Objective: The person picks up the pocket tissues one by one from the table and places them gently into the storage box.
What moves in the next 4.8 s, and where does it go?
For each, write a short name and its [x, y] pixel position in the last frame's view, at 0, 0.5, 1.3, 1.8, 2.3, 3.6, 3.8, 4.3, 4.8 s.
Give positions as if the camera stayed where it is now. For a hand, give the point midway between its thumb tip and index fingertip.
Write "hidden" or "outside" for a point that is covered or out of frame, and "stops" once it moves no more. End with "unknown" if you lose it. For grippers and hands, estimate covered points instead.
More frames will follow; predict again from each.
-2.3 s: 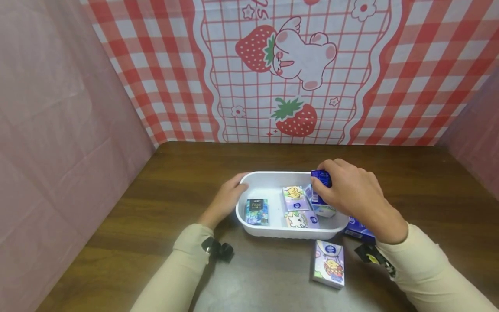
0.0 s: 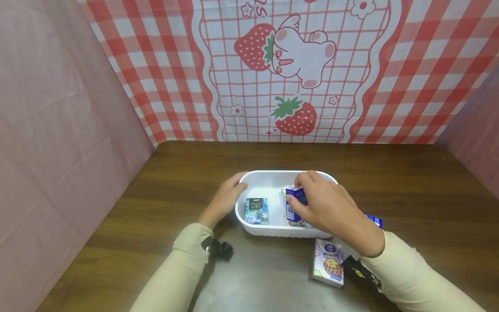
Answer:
dark blue pocket tissue pack: [296, 202] [291, 200] [271, 195] stops
right hand: [296, 193] [294, 191] [298, 191] [307, 188] [317, 183] [343, 181] [345, 187] [345, 203] [345, 205]

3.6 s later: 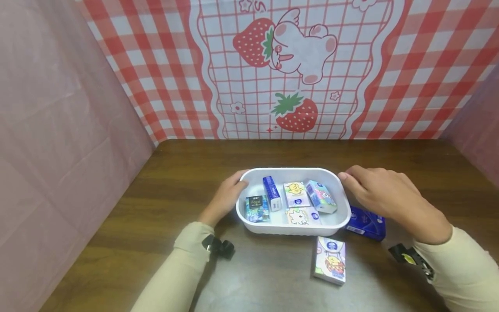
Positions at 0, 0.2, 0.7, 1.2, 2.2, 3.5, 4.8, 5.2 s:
dark blue pocket tissue pack: [366, 224] [366, 224] [366, 224] [366, 224] [364, 222] [366, 220] [369, 208] [369, 205]
right hand: [345, 178] [347, 185] [347, 201] [347, 203] [349, 219] [350, 215] [356, 200] [358, 197]

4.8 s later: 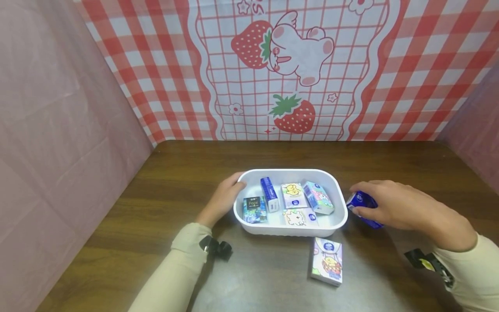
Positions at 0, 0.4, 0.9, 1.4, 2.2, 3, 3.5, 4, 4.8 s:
dark blue pocket tissue pack: [364, 209] [365, 205] [364, 204] [364, 199] [362, 196] [362, 190] [360, 191] [356, 187] [349, 183]
right hand: [353, 201] [355, 198] [356, 196] [358, 191] [356, 187] [358, 182] [355, 183] [352, 180] [346, 173]

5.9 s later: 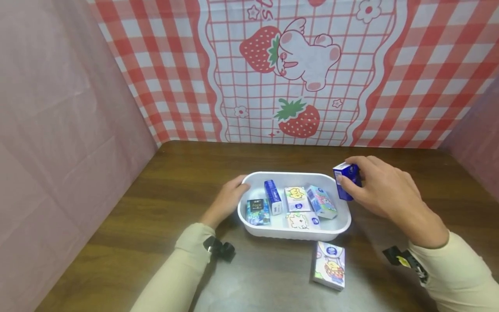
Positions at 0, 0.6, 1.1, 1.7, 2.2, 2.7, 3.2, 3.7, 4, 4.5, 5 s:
dark blue pocket tissue pack: [347, 180] [330, 184] [323, 188] [316, 189] [316, 190] [315, 191] [312, 190] [300, 189] [303, 191] stops
right hand: [345, 171] [330, 176] [323, 179] [316, 181] [316, 182] [315, 182] [312, 180] [313, 185] [314, 188] [313, 189] [310, 193]

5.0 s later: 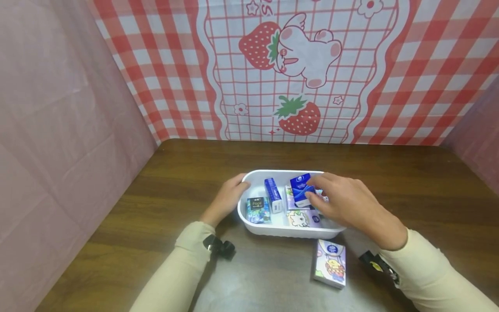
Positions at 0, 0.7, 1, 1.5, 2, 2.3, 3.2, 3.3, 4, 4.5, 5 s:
right hand: [310, 191] [306, 203] [306, 206] [303, 215] [303, 222] [305, 226] [306, 234] [306, 235] [308, 236] [307, 240] [308, 244]

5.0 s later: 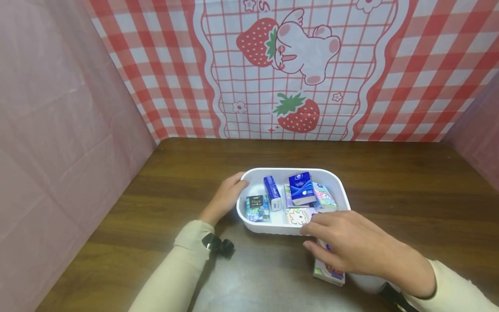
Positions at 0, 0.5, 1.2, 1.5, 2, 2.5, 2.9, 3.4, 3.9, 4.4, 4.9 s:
right hand: [306, 242] [309, 247] [314, 256] [317, 259] [316, 266] [316, 268] [316, 270] [319, 272] [317, 270] [316, 266] [317, 259]

